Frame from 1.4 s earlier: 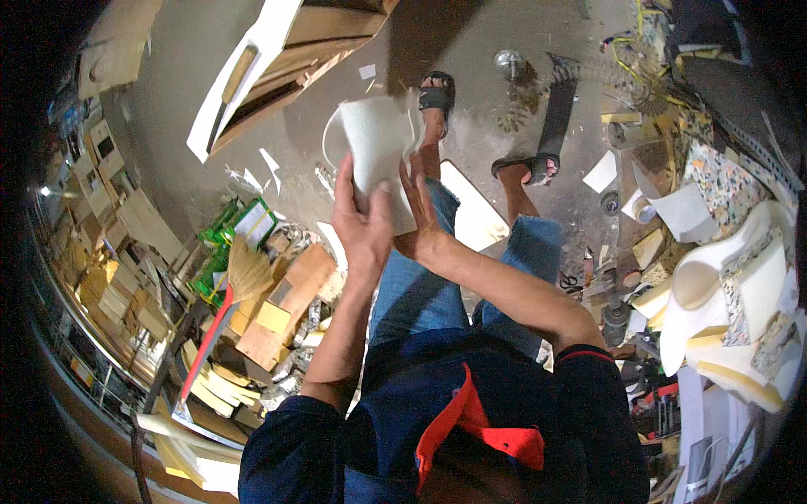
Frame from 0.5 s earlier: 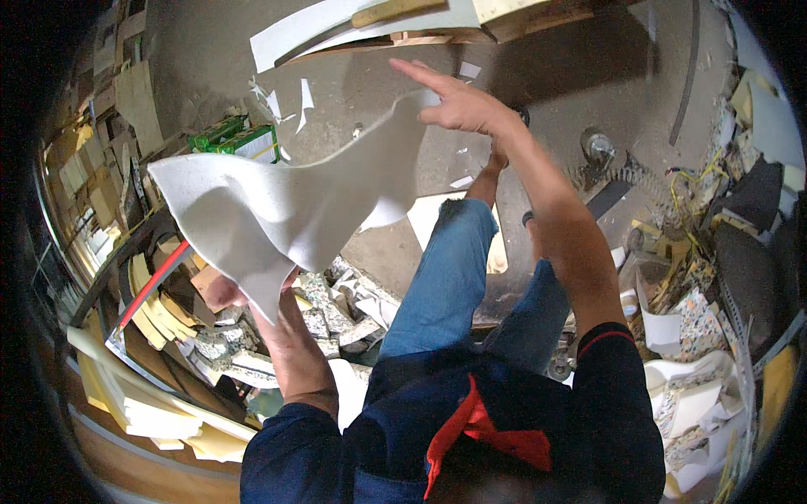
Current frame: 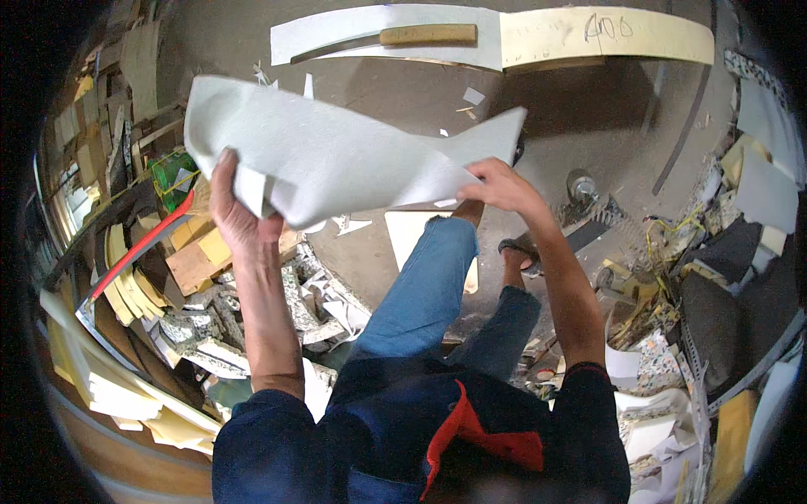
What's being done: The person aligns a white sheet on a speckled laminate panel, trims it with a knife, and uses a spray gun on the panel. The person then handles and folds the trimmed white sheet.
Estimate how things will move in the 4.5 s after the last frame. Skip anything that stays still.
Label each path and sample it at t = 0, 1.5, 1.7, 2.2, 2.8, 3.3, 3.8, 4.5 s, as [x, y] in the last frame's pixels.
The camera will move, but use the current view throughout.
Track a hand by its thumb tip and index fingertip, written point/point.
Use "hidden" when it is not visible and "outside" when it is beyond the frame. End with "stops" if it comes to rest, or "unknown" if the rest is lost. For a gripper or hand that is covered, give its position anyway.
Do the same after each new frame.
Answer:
white foam sheet: [340, 154] [624, 76] [621, 72] [622, 72] [613, 74] [609, 72] [612, 72] [635, 73]
left hand: [232, 155]/[239, 137] [517, 78]/[512, 79] [516, 80]/[510, 83] [519, 80]/[515, 84] [515, 74]/[510, 81] [512, 73]/[508, 81] [512, 71]/[505, 81] [580, 69]/[519, 34]
right hand: [459, 195]/[462, 181] [742, 87]/[753, 88] [734, 76]/[743, 77] [732, 71]/[743, 72] [733, 70]/[737, 71] [734, 68]/[737, 70] [734, 69]/[741, 69] [738, 76]/[749, 77]

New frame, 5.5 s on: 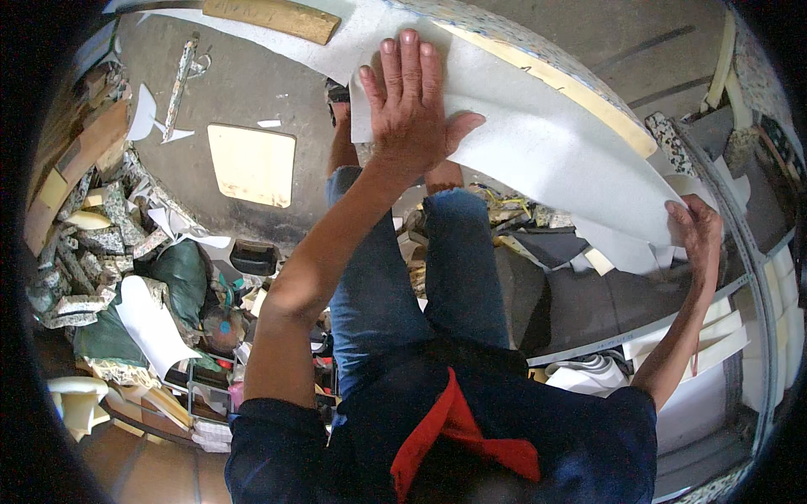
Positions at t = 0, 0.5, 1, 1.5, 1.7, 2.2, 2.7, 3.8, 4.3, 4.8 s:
white foam sheet: [530, 139] [530, 161] [528, 139] [531, 134] [529, 133] [537, 130] [548, 151] [544, 133] [498, 121] [515, 123]
left hand: [479, 119]/[420, 46] [493, 124]/[431, 54] [495, 114]/[434, 46] [501, 110]/[439, 41] [510, 120]/[459, 48] [512, 115]/[463, 48] [533, 141]/[505, 68] [536, 143]/[535, 78] [568, 173]/[594, 117] [577, 183]/[605, 127]
right hand: [673, 207]/[674, 210] [677, 242]/[680, 244] [668, 192]/[670, 197] [662, 184]/[663, 185] [662, 181]/[665, 185] [652, 171]/[657, 171] [651, 204]/[659, 209] [649, 165]/[657, 171] [649, 163]/[656, 161] [648, 154]/[655, 155]

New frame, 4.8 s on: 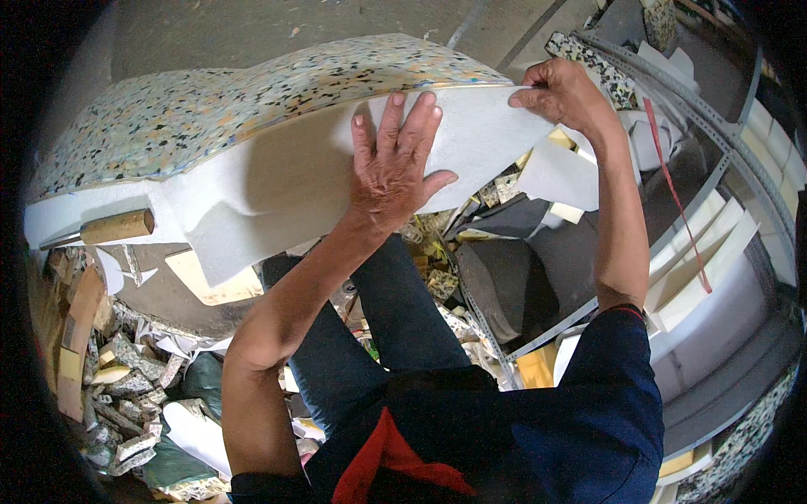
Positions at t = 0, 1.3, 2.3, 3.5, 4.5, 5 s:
white foam sheet: [343, 170] [327, 158] [330, 160] [306, 176] [319, 115] [310, 127]
speckled padded wooden panel: [246, 107] [246, 107] [246, 107] [246, 107] [246, 107] [206, 122]
left hand: [448, 183]/[436, 111] [502, 152]/[512, 103] [238, 246]/[213, 234] [220, 240]/[227, 233] [199, 207]/[202, 202] [210, 208]/[212, 203]
right hand: [516, 102]/[530, 97] [548, 80]/[552, 60] [202, 215]/[193, 154] [224, 255]/[204, 208] [271, 157]/[323, 93] [487, 51]/[537, 53]

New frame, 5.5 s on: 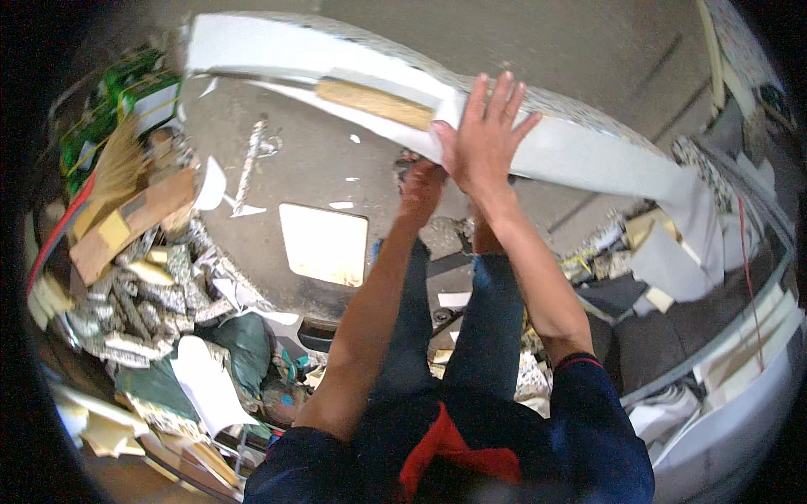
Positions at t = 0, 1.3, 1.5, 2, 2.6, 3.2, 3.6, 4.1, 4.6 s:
white foam sheet: [574, 157] [660, 179] [648, 168] [639, 168] [665, 170] [686, 193] stops
long wooden-handled knife: [343, 93] [584, 279] [587, 279] [683, 256] [708, 147] [729, 127] [714, 62] [695, 69] [683, 72]
speckled padded wooden panel: [448, 101] [607, 151] [598, 138] [643, 159] stops
left hand: [449, 166]/[452, 158] [689, 170]/[683, 131] [677, 158]/[672, 127] [662, 222]/[681, 212] [724, 219]/[725, 201] [712, 181]/[714, 156] [692, 177]/[686, 148] [680, 175]/[678, 165] [679, 171]/[674, 161]
right hand: [430, 125]/[483, 79] [560, 304]/[564, 302] [564, 304]/[566, 301] [660, 286]/[661, 282] [722, 184]/[721, 175] [759, 137]/[755, 126] [719, 62]/[708, 58] [701, 67]/[690, 69] [690, 69]/[680, 70]

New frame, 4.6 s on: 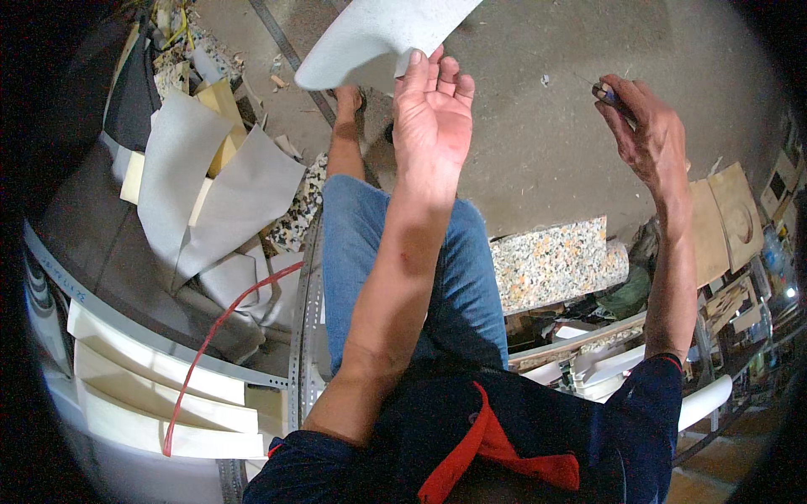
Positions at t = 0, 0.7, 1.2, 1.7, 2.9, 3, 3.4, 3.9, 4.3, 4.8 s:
white foam sheet: [385, 31] [375, 52] [370, 37] [345, 22] [304, 18] [299, 17] [395, 17] outside [365, 0] [329, 12]
long wooden-handled knife: [604, 93] [558, 83] [523, 110] [472, 107] [419, 131] [415, 125] [418, 154] [439, 192] [452, 122] [422, 99]
left hand: [411, 54]/[419, 53] [410, 55]/[411, 53] [409, 58]/[405, 56] [391, 64]/[382, 68] [349, 72]/[337, 61] [346, 75]/[334, 61] [307, 103]/[330, 110] outside outside outside
right hand: [610, 107]/[612, 88] [597, 126]/[601, 109] [551, 167]/[560, 145] [486, 162]/[504, 143] [423, 217]/[445, 186] [415, 212]/[438, 179] [424, 219]/[447, 178] [440, 226]/[464, 182] [462, 212]/[488, 170] [422, 181]/[452, 147]

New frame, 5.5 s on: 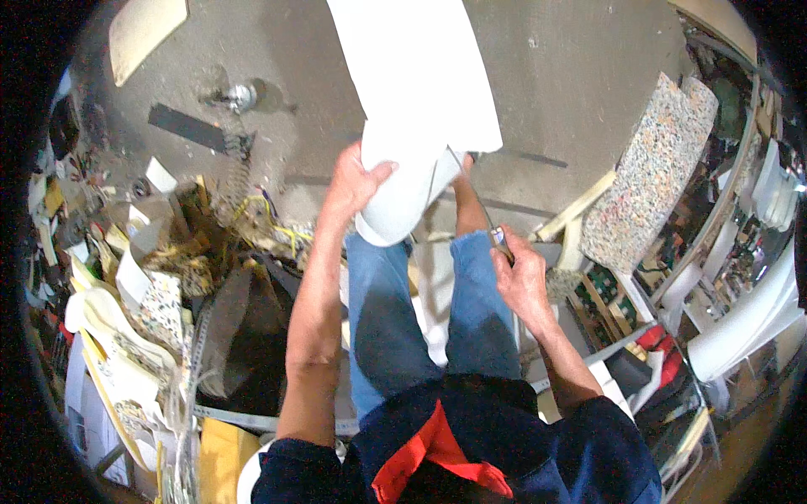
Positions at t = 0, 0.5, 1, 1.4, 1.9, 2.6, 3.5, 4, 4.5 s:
white foam sheet: [410, 157] [400, 140] [385, 140] [386, 153] [371, 137] [366, 176] outside outside [260, 16]
long wooden-handled knife: [482, 208] [459, 166] [427, 91] [440, 102] [394, 9] outside outside outside [487, 27]
left hand: [393, 166]/[391, 151] [392, 171]/[388, 151] [371, 168]/[371, 154] [365, 167]/[365, 154] [355, 169]/[353, 155] [319, 184]/[288, 163] outside outside outside
right hand: [498, 254]/[502, 230] [469, 206]/[474, 183] [433, 126]/[440, 105] [453, 150]/[462, 127] [403, 44]/[411, 32] [363, 24]/[374, 14] [365, 21]/[374, 14] outside [471, 11]/[478, 25]

